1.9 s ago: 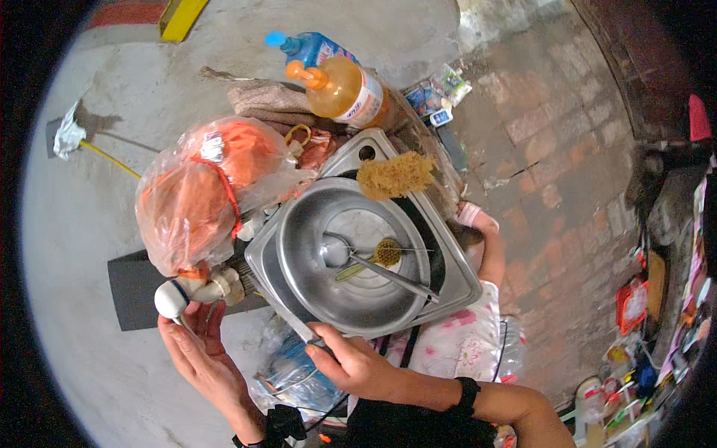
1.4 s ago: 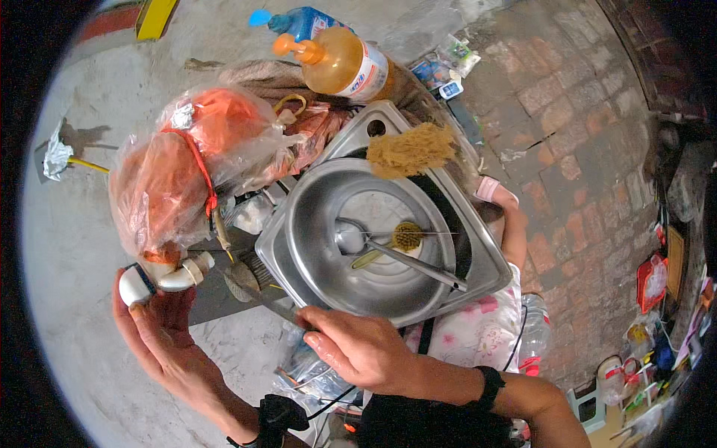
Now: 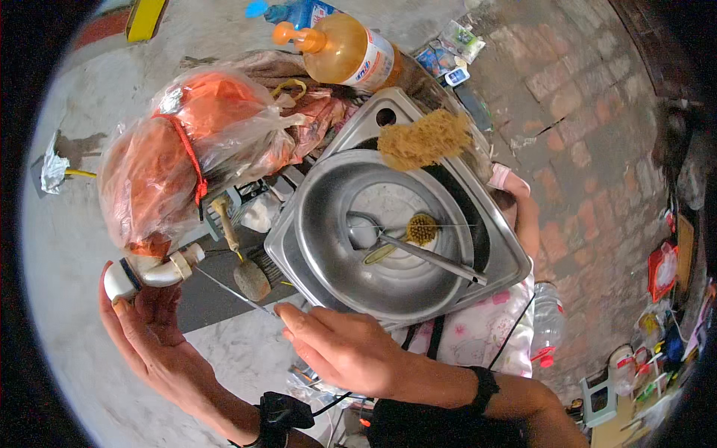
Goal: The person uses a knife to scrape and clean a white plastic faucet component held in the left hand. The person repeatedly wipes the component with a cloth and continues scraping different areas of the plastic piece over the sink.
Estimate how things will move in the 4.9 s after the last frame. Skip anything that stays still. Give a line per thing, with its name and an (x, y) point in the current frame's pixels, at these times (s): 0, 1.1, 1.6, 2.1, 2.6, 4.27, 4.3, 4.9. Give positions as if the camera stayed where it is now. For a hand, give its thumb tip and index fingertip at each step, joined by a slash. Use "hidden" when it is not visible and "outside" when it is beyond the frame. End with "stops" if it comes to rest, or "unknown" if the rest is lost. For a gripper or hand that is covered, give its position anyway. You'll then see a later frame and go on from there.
knife with black and green handle: (247, 300) (228, 283) (227, 295) (219, 278) (220, 289) (264, 290) (257, 287) (300, 244)
left hand: (114, 302)/(110, 267) (105, 286)/(108, 252) (108, 291)/(110, 255) (103, 287)/(109, 250) (106, 288)/(111, 256) (165, 348)/(158, 320) (168, 349)/(161, 321) (195, 350)/(191, 321)
right hand: (300, 347)/(286, 306) (256, 329)/(254, 305) (258, 339)/(251, 316) (230, 309)/(234, 290) (236, 317)/(240, 298) (316, 319)/(316, 291) (309, 310)/(316, 286) (339, 246)/(353, 234)

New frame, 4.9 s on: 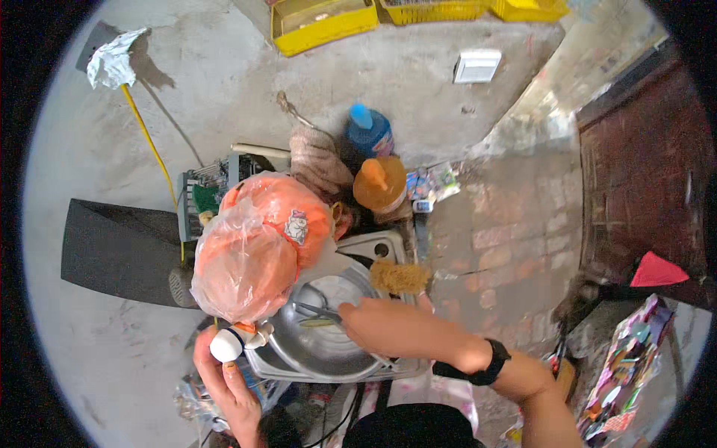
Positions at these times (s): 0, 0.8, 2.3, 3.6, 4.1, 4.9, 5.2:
knife with black and green handle: (322, 312) (406, 325) (448, 323) (255, 264) (231, 295) (232, 302) (252, 292)
magenta and black cloth: hidden hidden hidden (289, 341) (279, 337) (255, 330) (254, 337)
left hand: (224, 362)/(207, 332) (260, 391)/(208, 359) outside (276, 341)/(259, 339) (238, 325)/(249, 314) (284, 332)/(264, 316) (281, 329)/(264, 319)
right hand: (353, 326)/(357, 320) (412, 339)/(423, 339) (444, 334)/(453, 337) (270, 298)/(285, 293) (251, 327)/(248, 302) (254, 337)/(253, 314) (266, 322)/(264, 308)

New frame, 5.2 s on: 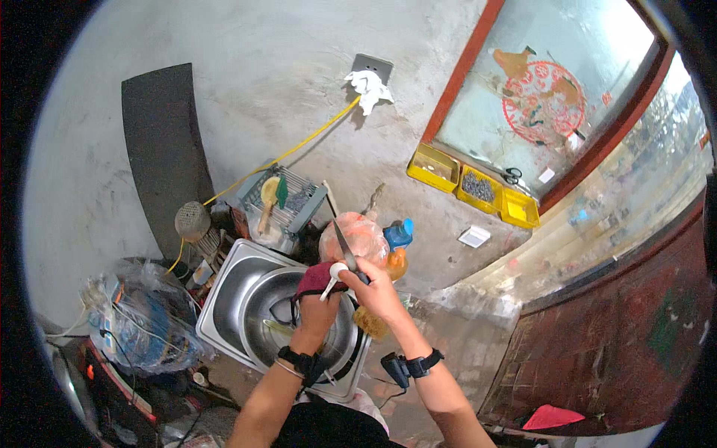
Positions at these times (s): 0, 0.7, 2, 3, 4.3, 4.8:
knife with black and green handle: (348, 255) (354, 251) (357, 244) (356, 248) (368, 253) (380, 259)
magenta and black cloth: (316, 280) (318, 280) (338, 291) (344, 304) (343, 308) (353, 302)
left hand: (340, 285)/(341, 272) (342, 284)/(338, 278) (338, 292)/(339, 279) (334, 281)/(344, 274) (332, 284)/(346, 282) (352, 288)/(357, 283)
right hand: (343, 273)/(341, 268) (345, 267)/(342, 263) (346, 264)/(343, 261) (345, 268)/(343, 265) (357, 271)/(352, 266) (372, 274)/(368, 277)

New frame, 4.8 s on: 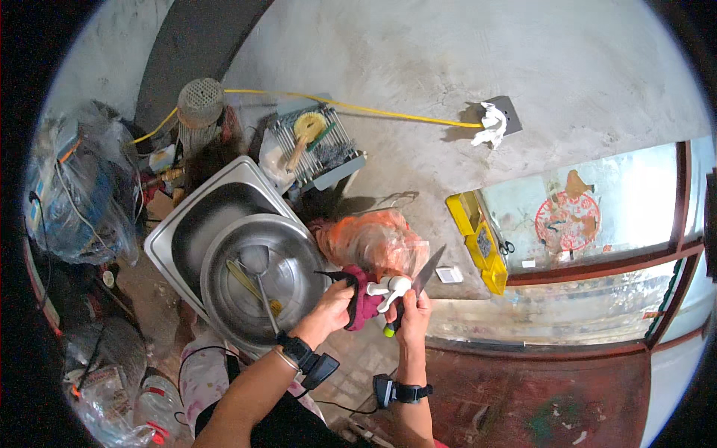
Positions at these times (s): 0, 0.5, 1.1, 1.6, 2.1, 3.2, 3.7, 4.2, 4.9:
knife with black and green handle: (422, 278) (448, 292) (448, 286) (457, 292) (453, 287) (444, 285) (435, 279) (436, 273) (439, 270)
magenta and black cloth: (358, 297) (350, 292) (361, 298) (361, 285) (357, 279) (370, 285) (369, 288) (369, 283) (344, 289)
left hand: (365, 283)/(370, 280) (363, 296)/(367, 290) (369, 287)/(379, 288) (375, 289)/(381, 289) (374, 289)/(381, 291) (388, 291)/(393, 290) (383, 284)/(392, 285) (377, 275)/(385, 276) (371, 296)/(369, 286)
right hand: (409, 288)/(399, 286) (437, 306)/(427, 293) (432, 305)/(423, 287) (447, 308)/(423, 300) (443, 299)/(417, 295) (422, 302)/(412, 294) (419, 298)/(409, 284) (423, 290)/(411, 276) (433, 283)/(417, 276)

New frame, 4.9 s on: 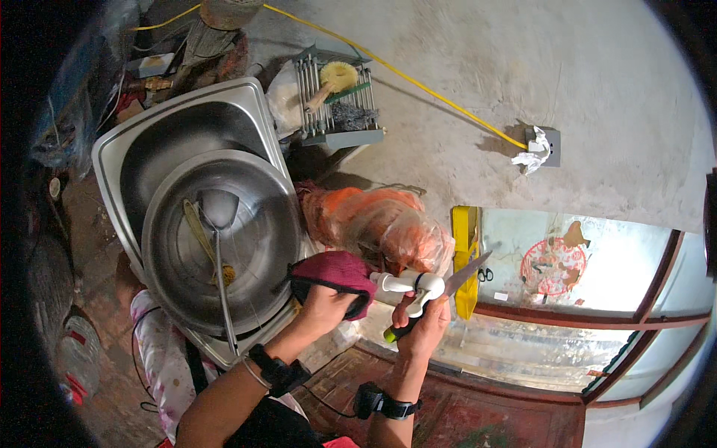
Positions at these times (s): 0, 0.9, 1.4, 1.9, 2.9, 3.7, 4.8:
knife with black and green handle: (454, 282) (450, 292) (381, 361) (355, 337) (408, 321) (423, 316) (416, 316)
magenta and black cloth: (334, 278) (103, 157) (113, 172) (137, 177) stops
left hand: (361, 293)/(362, 280) (120, 188)/(118, 181) (151, 208)/(152, 181) (353, 357)/(354, 347) (397, 346)/(384, 346) (411, 348)/(400, 347) (409, 345)/(401, 342)
right hand: (445, 295)/(424, 282) (442, 307)/(420, 300) (380, 379)/(381, 364) (353, 364)/(362, 338) (438, 310)/(455, 286) (440, 300)/(457, 278) (437, 296)/(455, 273)

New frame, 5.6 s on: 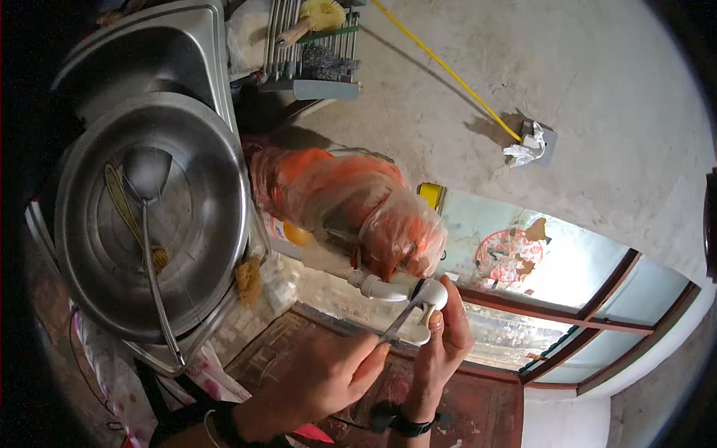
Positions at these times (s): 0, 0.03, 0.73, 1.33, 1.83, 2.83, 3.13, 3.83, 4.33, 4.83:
knife with black and green handle: (398, 323) (399, 325) (398, 321) (411, 286) (414, 282) (409, 287) (383, 318) (393, 316) (378, 319) (381, 308)
left hand: (384, 356)/(368, 354) (386, 357)/(369, 354) (386, 349)/(367, 353) (405, 324)/(391, 328) (413, 317)/(395, 325) (408, 316)/(388, 328) (378, 343)/(362, 353) (386, 340)/(366, 357) (368, 348)/(349, 365) (368, 336)/(350, 355)
right hand: (433, 309)/(446, 278) (433, 309)/(446, 278) (438, 302)/(450, 269) (458, 269)/(463, 239) (455, 261)/(460, 233) (453, 263)/(457, 234) (453, 267)/(458, 234) (453, 267)/(455, 227) (450, 256)/(453, 220) (449, 260)/(456, 223)

